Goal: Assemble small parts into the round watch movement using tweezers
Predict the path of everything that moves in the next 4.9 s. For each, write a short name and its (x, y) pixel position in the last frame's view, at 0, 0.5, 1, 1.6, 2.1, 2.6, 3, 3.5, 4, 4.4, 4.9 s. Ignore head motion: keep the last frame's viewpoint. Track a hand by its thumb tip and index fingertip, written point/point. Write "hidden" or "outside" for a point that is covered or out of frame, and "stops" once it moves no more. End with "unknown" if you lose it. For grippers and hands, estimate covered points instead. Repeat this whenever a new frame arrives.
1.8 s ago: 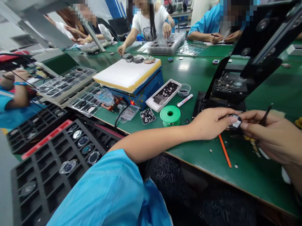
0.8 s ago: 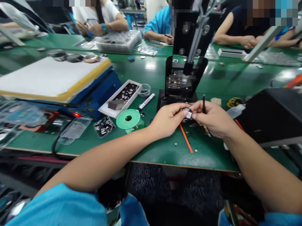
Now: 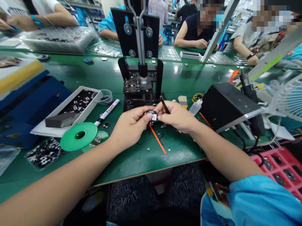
left hand: (155, 114)/(159, 112) (155, 114)/(159, 112) (155, 114)/(161, 112) (155, 115)/(162, 112) (157, 114)/(160, 111) (155, 110)/(150, 115) (154, 112)/(154, 113) (155, 112)/(156, 112) stops
right hand: (157, 119)/(155, 115) (157, 117)/(156, 116) (156, 116)/(157, 116) (155, 114)/(158, 115) (150, 113)/(159, 114) (153, 113)/(159, 111) (155, 112)/(157, 111) (155, 117)/(158, 114) (154, 116)/(158, 115) (156, 118)/(159, 115) (155, 120)/(158, 116)

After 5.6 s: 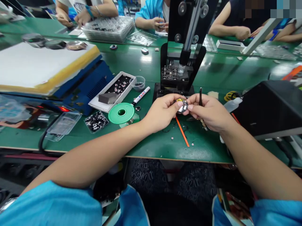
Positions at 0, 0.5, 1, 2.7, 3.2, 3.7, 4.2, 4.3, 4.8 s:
black tweezers: (201, 101) (200, 102) (202, 101) hidden hidden (186, 103) (198, 100) stops

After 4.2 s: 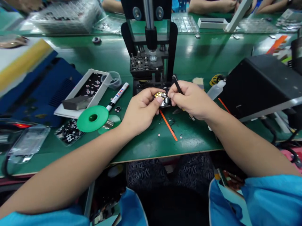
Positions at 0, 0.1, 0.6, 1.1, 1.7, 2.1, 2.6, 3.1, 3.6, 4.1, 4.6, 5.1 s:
round watch movement: (162, 99) (161, 99) (162, 99) (166, 93) (166, 92) (165, 93) (166, 93) (166, 93) (166, 94) (164, 95) stops
black tweezers: (179, 89) (179, 88) (179, 87) (182, 84) (182, 83) (179, 85) (179, 84) (180, 84) (180, 85) (176, 93) (172, 100) (178, 90)
left hand: (168, 97)/(166, 95) (167, 98)/(166, 95) (166, 101)/(166, 96) (161, 102)/(165, 96) (162, 100)/(163, 98) (161, 99)/(163, 100) (162, 99)/(163, 100) (162, 100)/(163, 100) (162, 98)/(163, 104) (157, 103)/(157, 102) (154, 104)/(153, 106) (154, 100)/(155, 100)
right hand: (169, 97)/(170, 98) (169, 95)/(170, 97) (167, 96)/(168, 95) (167, 92)/(174, 92) (167, 93)/(175, 91) (161, 91)/(172, 93) (161, 91)/(172, 93) (161, 92)/(172, 93) (161, 92)/(174, 94) (164, 98)/(175, 101) (163, 103)/(172, 106) (165, 98)/(172, 100)

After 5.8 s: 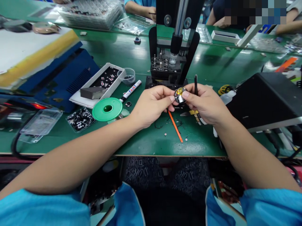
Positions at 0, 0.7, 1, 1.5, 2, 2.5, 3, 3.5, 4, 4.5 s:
black tweezers: (196, 88) (196, 90) (194, 93) (195, 89) (196, 91) (196, 90) (193, 94) (193, 95) (193, 94) (190, 96)
right hand: (178, 92)/(182, 96) (176, 98)/(177, 95) (176, 98)/(176, 99) (176, 96)/(178, 96) (177, 97)/(177, 96) (176, 97)/(177, 95) (174, 96)/(176, 97) (174, 97)/(176, 98) (175, 99)/(176, 98) (174, 100)/(173, 98)

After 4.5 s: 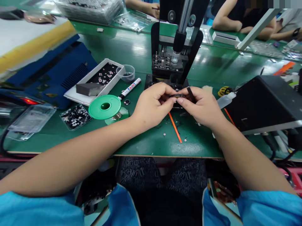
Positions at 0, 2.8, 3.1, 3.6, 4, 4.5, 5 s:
black tweezers: (192, 95) (189, 93) (196, 92) (197, 93) stops
left hand: (174, 99)/(176, 98) (178, 94)/(168, 91) (182, 91)/(173, 93) (181, 92)/(176, 93) (179, 93)/(181, 94) (181, 96)/(183, 96) (181, 96)/(183, 96)
right hand: (175, 99)/(174, 97) (172, 95)/(176, 101) (179, 98)/(176, 97) (177, 101)/(177, 100) (179, 102)/(178, 99) (179, 105)/(179, 99) (179, 105)/(181, 100)

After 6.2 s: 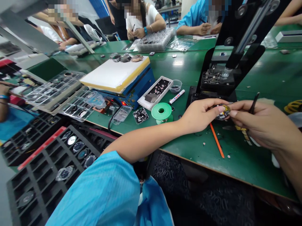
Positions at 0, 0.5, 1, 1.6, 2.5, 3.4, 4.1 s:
round watch movement: (224, 112) (223, 112) (221, 111) (222, 111) (220, 107) (220, 111) (221, 111)
left hand: (233, 108)/(230, 108) (228, 108)/(231, 109) (229, 108)/(229, 106) (230, 107)/(229, 106) (226, 120)/(229, 98) (223, 120)/(227, 106) (222, 120)/(228, 108)

